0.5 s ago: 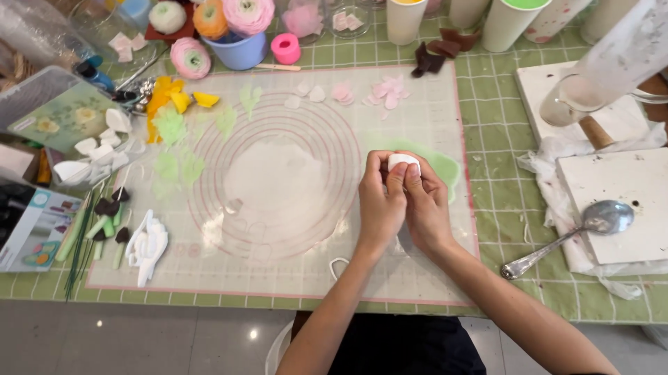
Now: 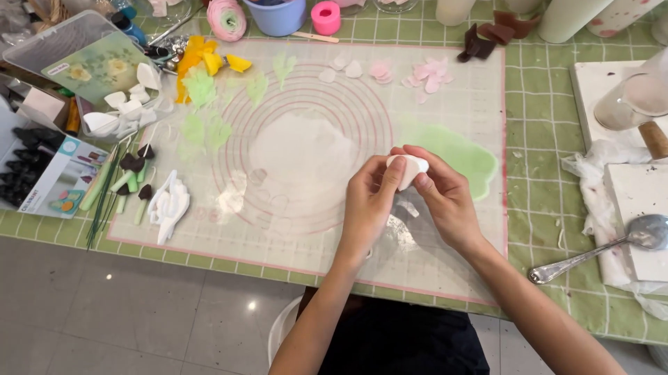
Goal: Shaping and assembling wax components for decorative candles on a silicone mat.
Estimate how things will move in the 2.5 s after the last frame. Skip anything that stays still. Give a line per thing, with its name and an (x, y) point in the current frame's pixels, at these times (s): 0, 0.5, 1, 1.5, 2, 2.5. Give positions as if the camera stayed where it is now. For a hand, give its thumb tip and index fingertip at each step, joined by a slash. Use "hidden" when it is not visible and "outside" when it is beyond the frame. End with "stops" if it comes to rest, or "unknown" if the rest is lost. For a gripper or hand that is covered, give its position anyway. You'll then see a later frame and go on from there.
white petal mold, convex half: (405, 171) (395, 173) (390, 176) (378, 215) (396, 229) (396, 229)
white petal mold, concave half: (415, 167) (408, 172) (405, 176) (423, 174) (400, 181) (403, 194)
left hand: (398, 162)/(407, 164) (414, 187)/(402, 156) (402, 189)/(396, 162) (392, 221)/(385, 198) (388, 184)/(387, 170) (383, 186)/(388, 179)
right hand: (416, 175)/(406, 147) (415, 178)/(402, 160) (415, 180)/(402, 167) (454, 163)/(412, 156) (426, 172)/(392, 166) (426, 171)/(390, 183)

